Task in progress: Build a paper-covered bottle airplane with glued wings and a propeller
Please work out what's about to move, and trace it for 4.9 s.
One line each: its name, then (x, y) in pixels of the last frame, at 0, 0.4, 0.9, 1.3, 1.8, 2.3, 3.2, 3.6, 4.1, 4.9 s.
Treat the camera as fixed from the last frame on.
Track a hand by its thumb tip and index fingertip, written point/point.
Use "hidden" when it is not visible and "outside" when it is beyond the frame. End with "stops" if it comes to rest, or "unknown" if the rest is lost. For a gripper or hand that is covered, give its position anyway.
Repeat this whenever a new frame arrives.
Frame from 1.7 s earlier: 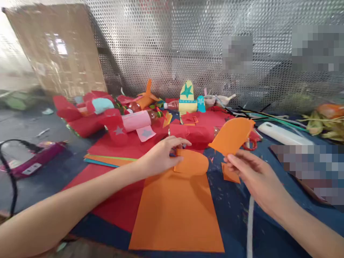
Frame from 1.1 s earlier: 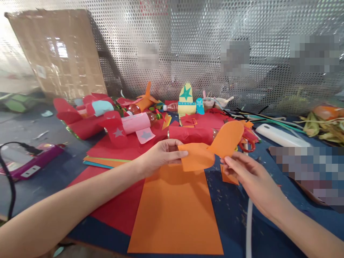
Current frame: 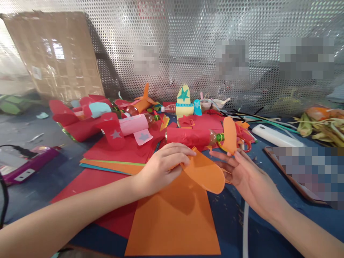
orange paper wing: (205, 172) (200, 157) (190, 145) (167, 118) (159, 115) (168, 119) (174, 124) (180, 126) (191, 142) (196, 129)
orange paper wing: (230, 135) (227, 137) (230, 135) (247, 132) (251, 129) (250, 138) (237, 143) (230, 146) (234, 143) (223, 151)
green bottle wrapped in red paper: (191, 138) (191, 138) (191, 138) (191, 138) (191, 138) (191, 138) (189, 150) (190, 147) (213, 179) (178, 170)
left hand: (182, 162)/(188, 173) (187, 161)/(190, 162) (188, 158)/(187, 151) (169, 131)/(167, 126) (162, 125)/(160, 122) (170, 128)/(170, 123) (171, 132)/(171, 129) (176, 135)/(175, 130) (182, 144)/(177, 147) (190, 132)/(187, 131)
right hand: (232, 148)/(228, 152) (234, 150)/(228, 155) (233, 152)/(233, 155) (240, 147)/(239, 150) (245, 146)/(247, 150) (235, 150)/(234, 147) (227, 154)/(223, 152) (223, 157)/(216, 152) (222, 155)/(221, 150) (217, 164)/(206, 160)

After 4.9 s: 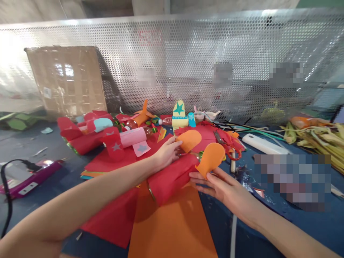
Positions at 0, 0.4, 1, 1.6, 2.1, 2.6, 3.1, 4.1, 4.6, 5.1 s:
orange paper wing: (189, 140) (181, 148) (182, 147) (169, 149) (169, 146) stops
orange paper wing: (211, 159) (216, 154) (215, 155) (222, 149) (233, 150) (225, 155) (213, 154) (211, 162) (213, 177) (210, 218)
green bottle wrapped in red paper: (173, 179) (176, 180) (189, 173) (189, 170) (195, 174) (198, 167) (195, 175) (165, 181) (172, 168) (184, 166)
left hand: (184, 143)/(182, 143) (177, 148)/(173, 146) (175, 148)/(170, 146) (164, 151)/(164, 147) (212, 159)/(199, 150) (203, 149)/(197, 143) (193, 155)/(198, 140) (197, 146)/(199, 146) (173, 179)/(188, 158) (181, 175)/(192, 156)
right hand: (206, 171)/(197, 168) (211, 166)/(208, 163) (212, 168)/(208, 162) (218, 160)/(215, 159) (222, 158)/(224, 153) (214, 160)/(217, 153) (203, 161)/(207, 151) (199, 175)/(201, 165) (202, 180)/(200, 183) (219, 232)/(211, 235)

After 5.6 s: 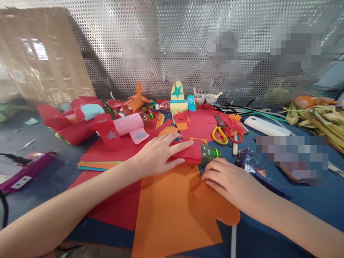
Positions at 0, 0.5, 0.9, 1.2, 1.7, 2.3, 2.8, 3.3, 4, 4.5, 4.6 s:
orange paper wing: (216, 204) (189, 176) (190, 173) (190, 178) (188, 187) stops
blue hot glue gun: (252, 172) (252, 172) (252, 172) (252, 172) (250, 169) (248, 171) (263, 168) (253, 195) (227, 183) (238, 196) (239, 195)
left hand: (183, 159)/(190, 143) (180, 155)/(187, 144) (182, 161)/(188, 143) (183, 163)/(184, 157) (180, 160)/(184, 159) (181, 154)/(186, 146) (182, 156)/(186, 145) (185, 159)/(188, 148) stops
right hand: (207, 178)/(204, 183) (198, 160)/(196, 164) (199, 157)/(197, 160) (201, 164)/(200, 167) (243, 173)/(243, 159) (261, 181)/(258, 169) (270, 181)/(269, 164) (250, 203)/(237, 186) (222, 208)/(219, 197) (246, 231)/(232, 218) (242, 228)/(229, 214)

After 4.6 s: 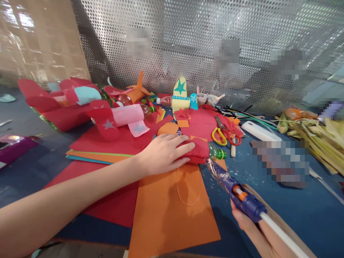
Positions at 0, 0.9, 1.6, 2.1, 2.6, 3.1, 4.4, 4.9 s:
green bottle wrapped in red paper: (191, 150) (191, 151) (189, 150) stops
blue hot glue gun: (239, 194) (244, 192) (296, 204) (293, 205) (291, 205) (292, 204) (218, 198) (223, 203)
left hand: (188, 158)/(191, 147) (188, 157)/(191, 146) (203, 155)/(202, 139) (206, 154)/(201, 140) (194, 154)/(200, 139) (193, 155)/(200, 138) (194, 152)/(196, 135) (191, 153)/(200, 133)
right hand: (244, 227)/(230, 213) (242, 221)/(234, 211) (279, 204)/(251, 204) (277, 210)/(258, 214) (273, 210)/(254, 206) (279, 208)/(258, 210) (215, 203)/(212, 196) (219, 205)/(215, 199)

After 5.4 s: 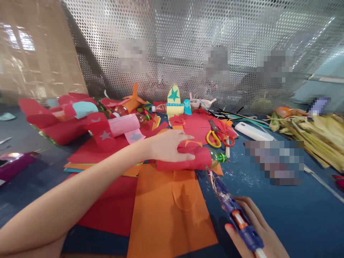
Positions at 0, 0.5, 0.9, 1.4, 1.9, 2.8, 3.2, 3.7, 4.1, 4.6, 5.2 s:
green bottle wrapped in red paper: (189, 158) (191, 153) (193, 154) (194, 153) (194, 152) (194, 153) (193, 152) (194, 153) (194, 152) (192, 149) (190, 148)
blue hot glue gun: (235, 216) (230, 212) (226, 209) (220, 208) (221, 204) (213, 199) (224, 199) (214, 200) (231, 199) (251, 195) (241, 189)

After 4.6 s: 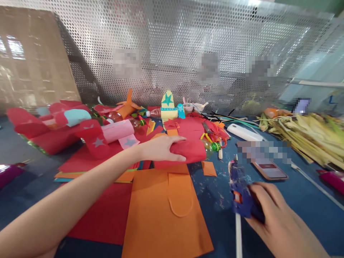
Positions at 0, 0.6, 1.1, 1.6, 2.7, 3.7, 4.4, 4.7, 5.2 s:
orange paper wing: (181, 195) (181, 195) (188, 196) (195, 175) (193, 172) (193, 169) (194, 170) (193, 168) (200, 156)
green bottle wrapped in red paper: (185, 152) (184, 152) (183, 154) (182, 151) (182, 149) (182, 147) (182, 147) (182, 145) (184, 137)
blue hot glue gun: (241, 193) (234, 190) stops
left hand: (187, 160)/(185, 140) (186, 159)/(184, 141) (184, 161)/(184, 144) (182, 159)/(189, 143) (188, 157)/(189, 143) (186, 155)/(189, 142) (188, 154)/(189, 141) (181, 153)/(187, 138) (183, 145)/(183, 126)
right hand: (245, 204)/(244, 190) (209, 177)/(205, 175) (196, 177)/(192, 178) (205, 160)/(201, 163) (202, 158)/(200, 161) (205, 156)/(202, 157) (200, 155)/(202, 158) (204, 148)/(206, 152) (206, 142)/(202, 138)

